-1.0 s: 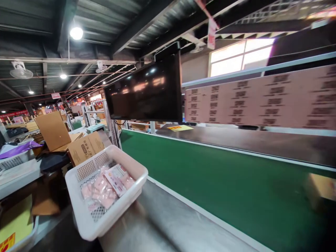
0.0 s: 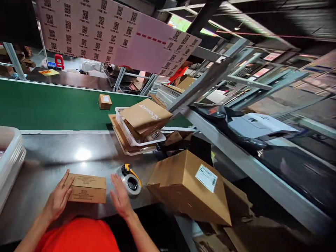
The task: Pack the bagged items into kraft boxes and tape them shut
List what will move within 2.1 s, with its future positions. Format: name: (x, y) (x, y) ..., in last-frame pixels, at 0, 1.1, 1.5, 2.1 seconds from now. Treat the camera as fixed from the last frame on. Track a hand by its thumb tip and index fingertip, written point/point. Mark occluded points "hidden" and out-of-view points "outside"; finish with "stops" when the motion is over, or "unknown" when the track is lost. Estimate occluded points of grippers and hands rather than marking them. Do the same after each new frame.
small plain kraft box: (87, 189) (86, 197) (86, 195) (81, 195)
yellow tape dispenser with clear tape roll: (129, 181) (96, 185) (95, 185) (98, 188)
left hand: (69, 189)/(75, 177) (73, 185)/(78, 179) (81, 179)/(81, 185) (58, 172)/(58, 177)
right hand: (113, 190)/(112, 176) (108, 186)/(93, 181) (107, 190)/(92, 182) (106, 196)/(94, 184)

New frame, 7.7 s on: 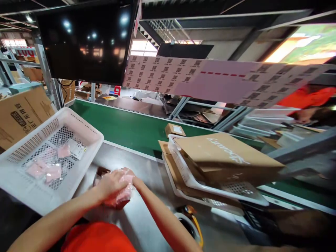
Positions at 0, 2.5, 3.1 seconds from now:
small plain kraft box: (109, 189) (101, 192) (100, 192)
white perforated plastic basket: (51, 160) (65, 132) (57, 139)
bunch of clear bags with pink items: (119, 188) (109, 184) hidden
left hand: (124, 186)/(126, 181) (88, 217)/(89, 207) (87, 211)/(87, 211)

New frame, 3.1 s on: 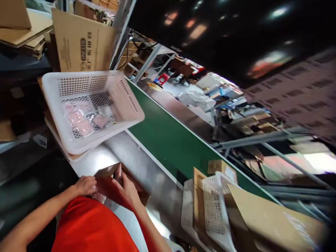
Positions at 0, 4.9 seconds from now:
small plain kraft box: (120, 188) (108, 205)
small clear bag with pink item: (99, 197) (28, 228)
right hand: (113, 181)/(114, 176) (37, 238)/(37, 235)

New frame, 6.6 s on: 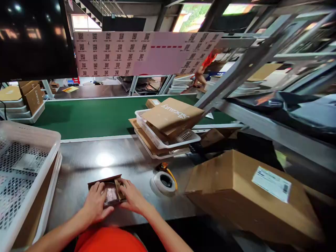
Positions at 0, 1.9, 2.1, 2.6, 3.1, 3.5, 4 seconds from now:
small plain kraft box: (107, 193) (108, 188) (107, 190) (109, 193) (116, 193) (117, 200) (112, 200)
yellow tape dispenser with clear tape roll: (165, 180) (165, 180) (165, 180) (165, 177) (150, 188) (118, 193) (119, 195)
left hand: (111, 207)/(108, 192) (110, 197)/(107, 192) (102, 191)/(98, 178) (96, 200)/(101, 188) (102, 196)/(108, 185) (102, 196)/(108, 187) (108, 187)/(112, 192)
right hand: (118, 206)/(115, 191) (118, 197)/(115, 198) (114, 191)/(119, 175) (158, 176)/(160, 170) (154, 189)/(150, 174) (133, 196)/(120, 190) (138, 199)/(122, 190)

